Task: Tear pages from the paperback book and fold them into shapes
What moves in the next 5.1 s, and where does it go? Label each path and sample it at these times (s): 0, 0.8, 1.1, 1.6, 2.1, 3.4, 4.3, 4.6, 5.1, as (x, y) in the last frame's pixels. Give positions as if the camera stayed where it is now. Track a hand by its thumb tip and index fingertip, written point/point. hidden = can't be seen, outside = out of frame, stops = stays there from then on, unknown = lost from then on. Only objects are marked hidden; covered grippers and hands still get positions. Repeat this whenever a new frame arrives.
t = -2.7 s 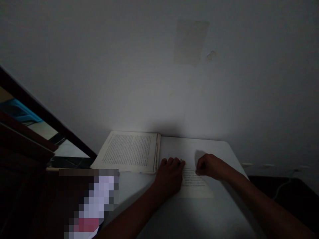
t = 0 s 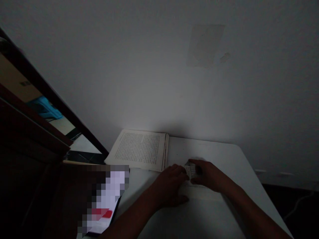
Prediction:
folded printed book page: (191, 185) (190, 184) (191, 184) (191, 183) (191, 182) (191, 182) (188, 181) (187, 179) (199, 178)
left hand: (187, 203)/(190, 183) (188, 204)/(190, 185) (188, 200)/(188, 186) (187, 205)/(188, 186) (186, 191)/(188, 188) (185, 185)/(183, 184) (182, 183)/(179, 184) (182, 186)/(180, 187) (195, 197)/(196, 192)
right hand: (194, 181)/(188, 161) (201, 204)/(194, 183) (200, 201)/(194, 186) (200, 201)/(196, 193) (201, 200)/(196, 189) (202, 184)/(193, 178) (191, 183)/(190, 183) (194, 183)/(193, 181) (212, 173)/(202, 161)

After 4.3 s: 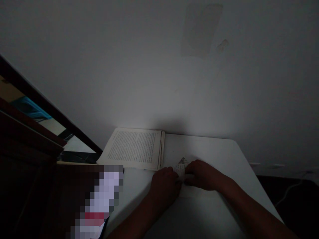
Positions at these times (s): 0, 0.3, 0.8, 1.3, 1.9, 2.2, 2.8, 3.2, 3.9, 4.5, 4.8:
folded printed book page: (185, 180) (184, 178) (196, 177) (196, 177) (197, 181) (195, 180) (196, 181) stops
left hand: (179, 182)/(176, 183) (179, 185)/(176, 187) (192, 197)/(193, 191) (194, 193)/(196, 185) (194, 170)/(196, 166) (193, 170)/(197, 166) (193, 171)/(193, 171) (195, 175)/(193, 174) stops
right hand: (188, 182)/(187, 181) (191, 182)/(190, 180) (210, 170)/(199, 159) (207, 178)/(200, 164) (210, 173)/(203, 163) (212, 174)/(207, 166) (213, 176)/(211, 177) (215, 180)/(207, 178) (211, 174)/(208, 180) (207, 172)/(204, 175) (209, 172)/(205, 176)

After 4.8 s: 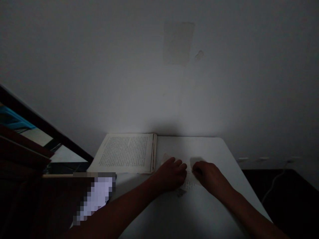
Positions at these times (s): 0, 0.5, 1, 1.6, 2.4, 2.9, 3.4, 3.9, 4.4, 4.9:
folded printed book page: (188, 179) (185, 180) (187, 182) (181, 184) (181, 185) (180, 179) (175, 177) (182, 185) stops
left hand: (184, 176)/(182, 176) (181, 177)/(179, 177) (183, 179)/(182, 178) (173, 181)/(172, 180) (157, 186)/(159, 183) (190, 205)/(192, 187) (191, 199)/(191, 179) (184, 202)/(176, 178) (178, 202)/(170, 179) (178, 202)/(169, 178)
right hand: (197, 170)/(194, 174) (197, 171)/(194, 175) (191, 171)/(194, 173) (187, 171)/(193, 174) (187, 171)/(193, 174) (188, 171)/(193, 175) (188, 171)/(193, 175) (187, 171)/(193, 175) (187, 171)/(193, 175) (169, 172)/(173, 171)

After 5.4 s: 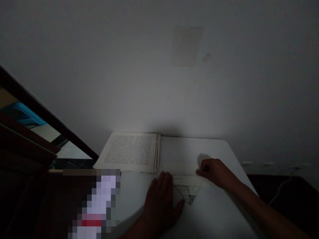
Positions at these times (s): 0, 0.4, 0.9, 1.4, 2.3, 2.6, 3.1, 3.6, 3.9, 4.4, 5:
folded printed book page: (186, 185) (187, 185) (187, 184) (191, 183) (183, 180) (178, 181) (176, 183) (178, 181) (177, 182) (177, 184) (176, 185)
left hand: (180, 201)/(173, 177) (180, 201)/(173, 178) (177, 196)/(174, 177) (169, 184)/(177, 172) (174, 177)/(174, 163) (169, 174)/(171, 166) (169, 175)/(172, 166) (169, 176)/(172, 168) (169, 175)/(172, 169) (169, 176)/(174, 170) (170, 179)/(175, 171)
right hand: (198, 171)/(203, 174) (209, 172)/(214, 176) (210, 186)/(203, 181) (211, 174)/(209, 176) (188, 178)/(184, 175) (182, 182)/(178, 181) (182, 184)/(174, 177) (181, 184)/(176, 179) stops

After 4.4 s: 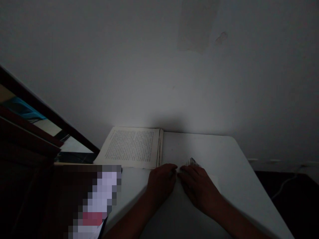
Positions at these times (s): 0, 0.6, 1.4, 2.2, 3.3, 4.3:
left hand: (173, 174)/(178, 168) (173, 177)/(179, 168) (169, 170)/(169, 163) (169, 177)/(170, 182) (178, 169)/(179, 169) (178, 178)/(180, 179)
right hand: (185, 184)/(178, 175) (185, 184)/(179, 176) (186, 184)/(179, 178) (188, 188)/(179, 182) (188, 187)/(179, 181) (192, 178)/(187, 172)

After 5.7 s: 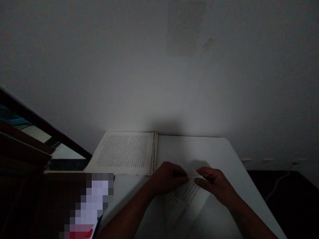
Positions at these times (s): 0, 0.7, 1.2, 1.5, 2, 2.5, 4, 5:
folded printed book page: (185, 198) (186, 203) (184, 204) (183, 204) (183, 205) (182, 207) (185, 172) (183, 170)
left hand: (187, 180)/(188, 180) (187, 181)/(191, 181) (184, 185)/(191, 182) (186, 184)/(185, 190) (187, 186)/(187, 189) (187, 189)/(187, 189) (176, 191)/(177, 177) (173, 175)/(172, 179)
right hand: (196, 180)/(194, 179) (199, 174)/(195, 180) (196, 182)/(193, 186) (193, 185)/(192, 188) (192, 186)/(192, 191) (190, 187)/(191, 195) (200, 176)/(197, 170) (193, 178)/(192, 181)

